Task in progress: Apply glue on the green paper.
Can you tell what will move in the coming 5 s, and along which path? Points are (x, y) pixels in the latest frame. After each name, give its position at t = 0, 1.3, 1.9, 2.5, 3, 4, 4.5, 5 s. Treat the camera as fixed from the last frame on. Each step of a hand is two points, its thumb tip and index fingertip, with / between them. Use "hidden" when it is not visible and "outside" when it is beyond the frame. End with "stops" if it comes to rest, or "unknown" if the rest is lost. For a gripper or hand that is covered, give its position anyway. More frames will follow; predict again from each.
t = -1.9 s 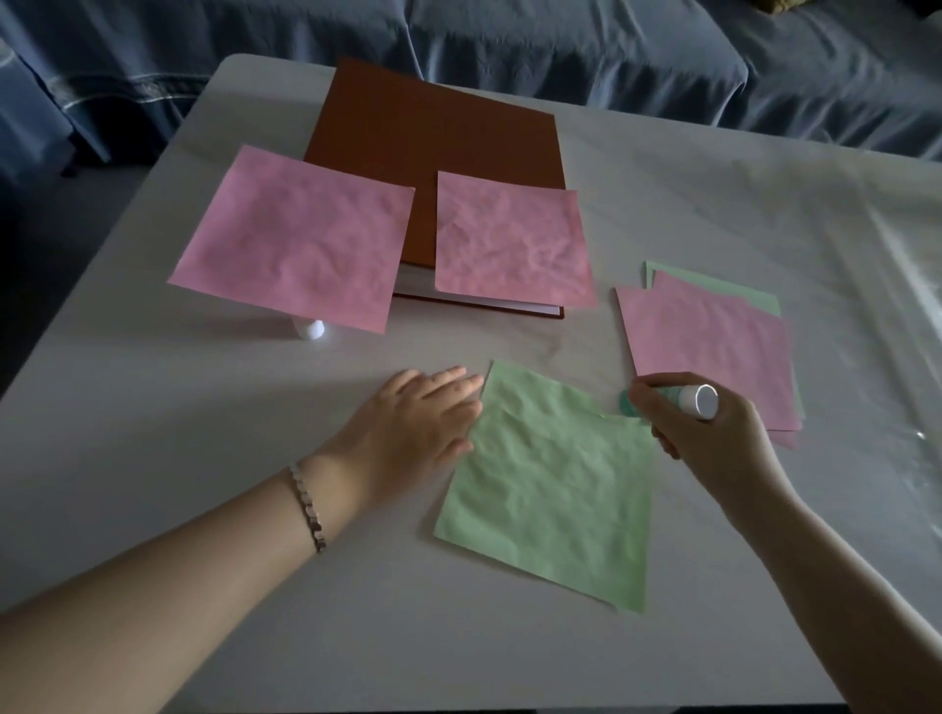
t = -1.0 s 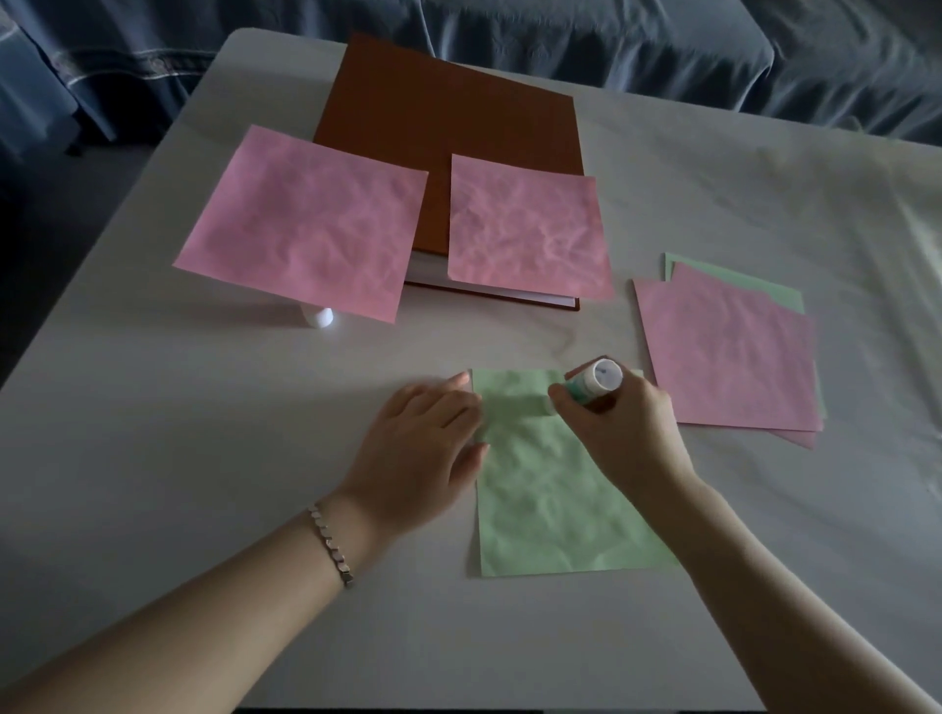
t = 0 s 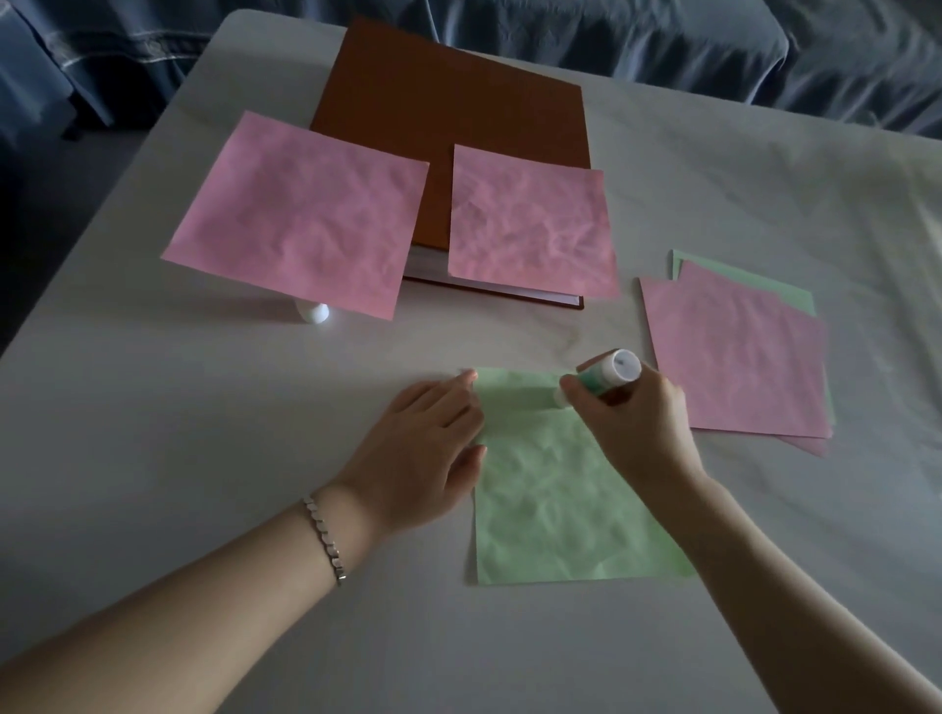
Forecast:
green and white glue stick: (601, 377) (682, 369) (687, 399) (672, 425) (645, 412) (603, 422) (661, 415) (619, 442)
wrinkled green paper: (573, 473) (573, 473) (573, 473) (573, 473) (549, 425) stops
left hand: (476, 437)/(472, 422) (479, 442)/(472, 429) (481, 443)/(471, 426) (479, 443)/(470, 424) (466, 417)/(451, 378) (480, 449)/(467, 392) stops
right hand: (569, 373)/(581, 382) (638, 368)/(647, 373) (646, 397)/(659, 401) (630, 422)/(643, 426) (597, 411)/(607, 417) (557, 423)/(570, 423) (621, 416)/(630, 415) (578, 447)/(590, 447)

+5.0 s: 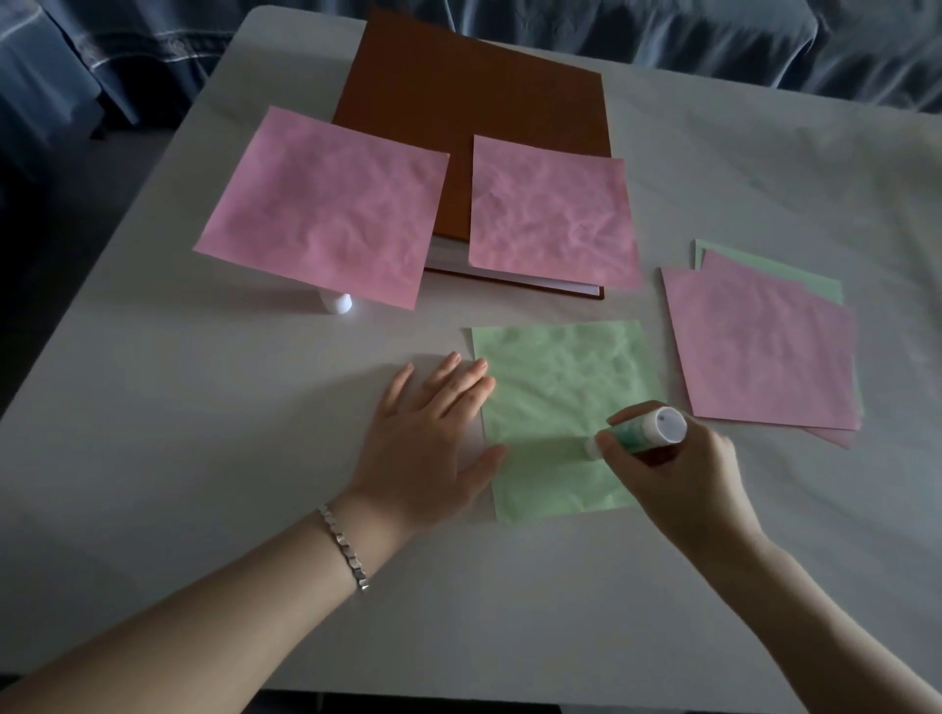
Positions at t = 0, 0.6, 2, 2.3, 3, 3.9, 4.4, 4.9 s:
green and white glue stick: (642, 433) (657, 442) (699, 475) (610, 487) (733, 473) (689, 470) (681, 369) (703, 484)
wrinkled green paper: (574, 417) (567, 412) (570, 413) (570, 413) (565, 403) (567, 406) (567, 406) (556, 390)
left hand: (500, 440)/(486, 382) (492, 421)/(485, 394) (503, 462)/(487, 397) (503, 465)/(487, 399) (502, 422)/(512, 373) (601, 558)/(619, 525) (597, 557)/(618, 530) (612, 555)/(621, 497)
right hand: (600, 438)/(612, 438) (611, 448)/(626, 433) (657, 480)/(664, 481) (573, 496)/(580, 491) (681, 481)/(687, 470) (649, 480)/(650, 470) (649, 367)/(653, 358) (656, 490)/(662, 479)

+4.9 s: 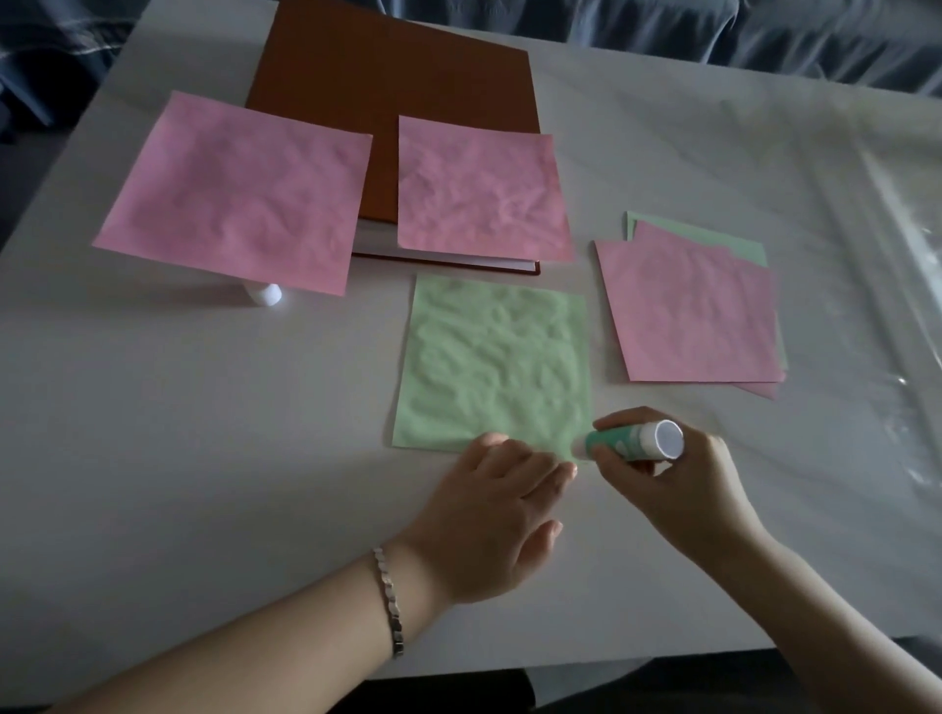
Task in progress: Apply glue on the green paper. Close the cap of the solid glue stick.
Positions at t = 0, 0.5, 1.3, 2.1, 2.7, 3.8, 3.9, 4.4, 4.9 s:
green and white glue stick: (633, 442) (614, 396) (607, 346) (603, 317) (692, 331) (287, 296) (281, 302) stops
left hand: (556, 520)/(565, 464) (569, 526)/(565, 456) (558, 524)/(563, 463) (558, 524)/(563, 466) (571, 452)/(579, 449) (304, 294)/(286, 288) (298, 300)/(280, 293) (383, 318)/(363, 261) (667, 363)/(686, 314)
right hand: (592, 453)/(595, 440) (580, 407)/(582, 399) (572, 354)/(575, 344) (570, 321)/(573, 312) (694, 314)/(680, 307) (496, 373)/(490, 372) (492, 372)/(486, 372) (570, 369)/(567, 368) (782, 330)/(782, 333)

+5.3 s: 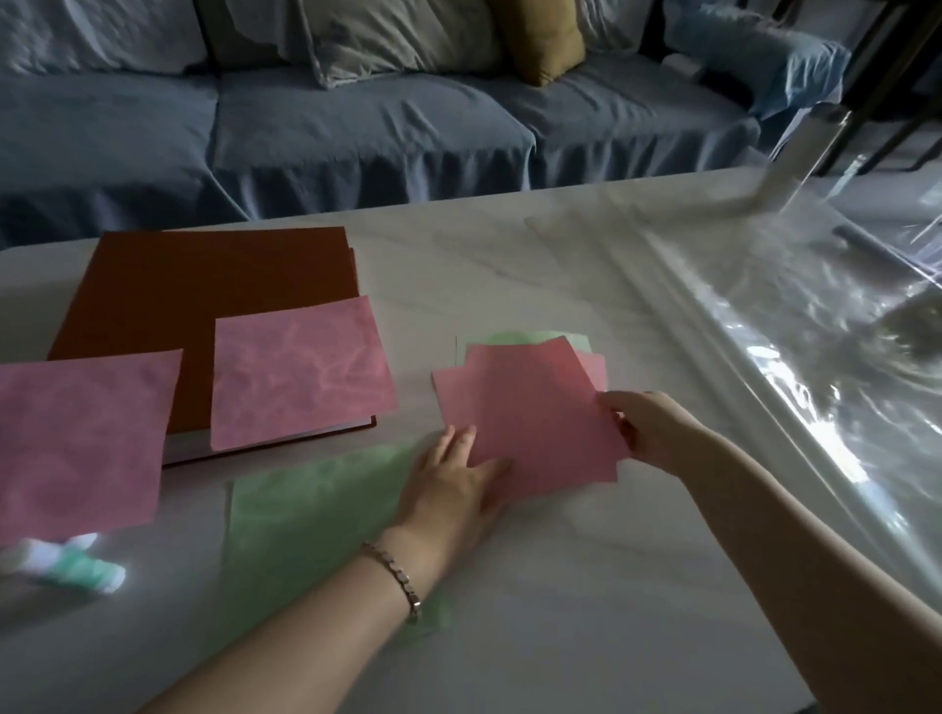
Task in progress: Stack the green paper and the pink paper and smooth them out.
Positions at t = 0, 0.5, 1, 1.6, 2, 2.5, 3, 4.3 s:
smooth green paper: (527, 339) (591, 307) (643, 277) (405, 443) (435, 494) (449, 559) (417, 580) (399, 590)
pink square paper: (587, 368) (611, 388) (602, 401) stops
left hand: (512, 481)/(518, 438) (497, 503)/(491, 498) (508, 472)/(512, 433) (290, 468)/(304, 444) (228, 566)/(235, 518) (262, 647)/(276, 597) (247, 645)/(255, 575) (262, 644)/(273, 592)
right hand: (593, 407)/(598, 410) (634, 391)/(639, 394) (713, 292)/(712, 292) (481, 439)/(476, 439) (470, 490)/(455, 500) (484, 520)/(477, 556) (459, 538)/(484, 592) (425, 555)/(455, 584)

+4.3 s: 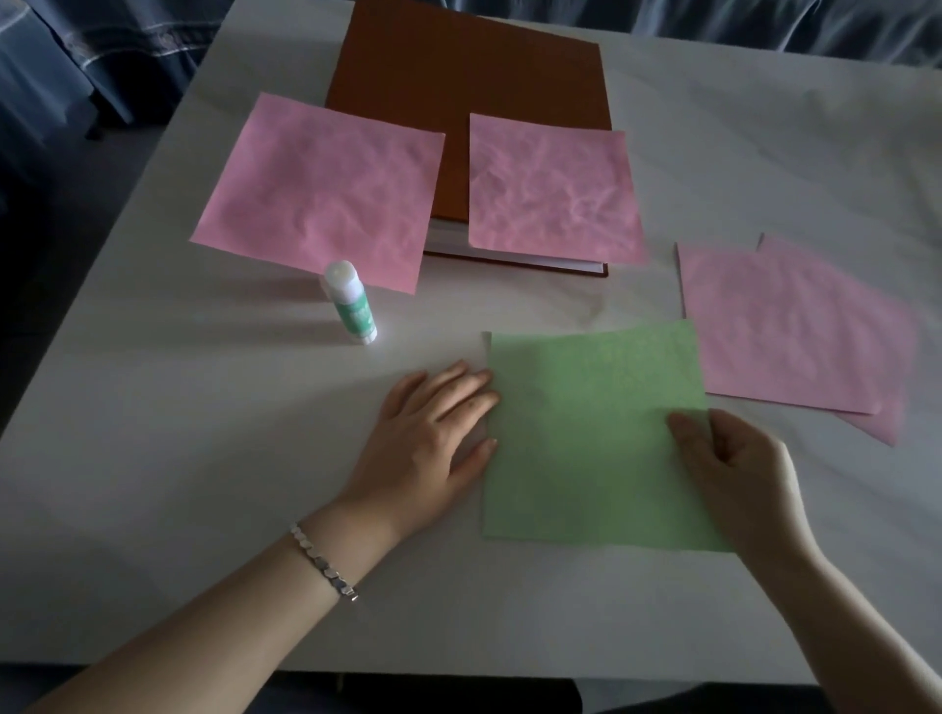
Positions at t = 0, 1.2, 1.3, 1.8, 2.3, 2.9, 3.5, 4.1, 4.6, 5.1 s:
left hand: (492, 432)/(492, 396) (483, 426)/(493, 398) (492, 425)/(492, 401) (526, 407)/(510, 380) (530, 409)/(521, 372) (529, 410)/(523, 370) (534, 398)/(522, 373) (527, 396)/(513, 347) (618, 412)/(603, 374) (523, 382)/(517, 338)
right hand: (671, 413)/(676, 451) (671, 455)/(671, 447) (669, 456)/(667, 446) (667, 458)/(665, 451) (667, 385)/(675, 359) (670, 386)/(672, 363) (674, 392)/(662, 374) (585, 395)/(590, 353) (643, 400)/(652, 359) (592, 401)/(590, 358)

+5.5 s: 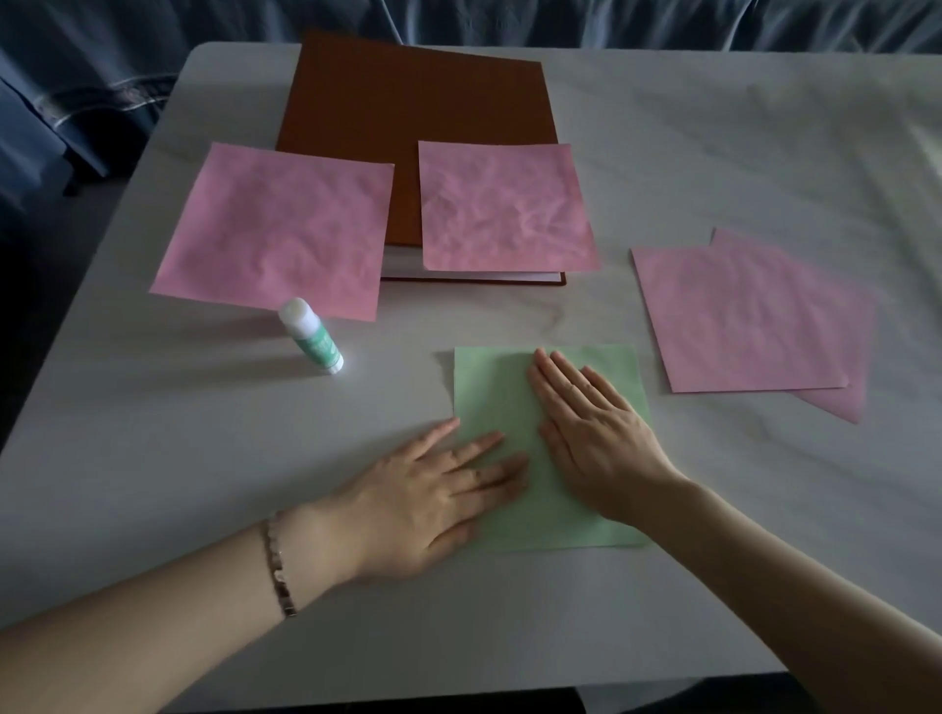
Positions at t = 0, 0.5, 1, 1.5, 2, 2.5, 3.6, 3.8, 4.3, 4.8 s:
smooth green paper: (553, 445) (553, 445) (553, 445) (553, 445) (560, 434) (597, 327) (501, 411) stops
left hand: (485, 508)/(515, 474) (486, 413)/(479, 367) (484, 415)/(474, 365) (508, 425)/(476, 375) (569, 372)/(526, 346) (527, 291)/(541, 265) (470, 389)/(452, 347) (476, 387)/(454, 347) (470, 372)/(453, 328) (429, 374)/(433, 342)
right hand: (539, 403)/(535, 366) (510, 432)/(522, 389) (611, 442)/(614, 403) (680, 434)/(671, 407) (617, 405)/(617, 408) (732, 331)/(700, 313) (538, 373)/(547, 333) (552, 372)/(562, 331) (554, 371)/(563, 327) (474, 398)/(474, 361)

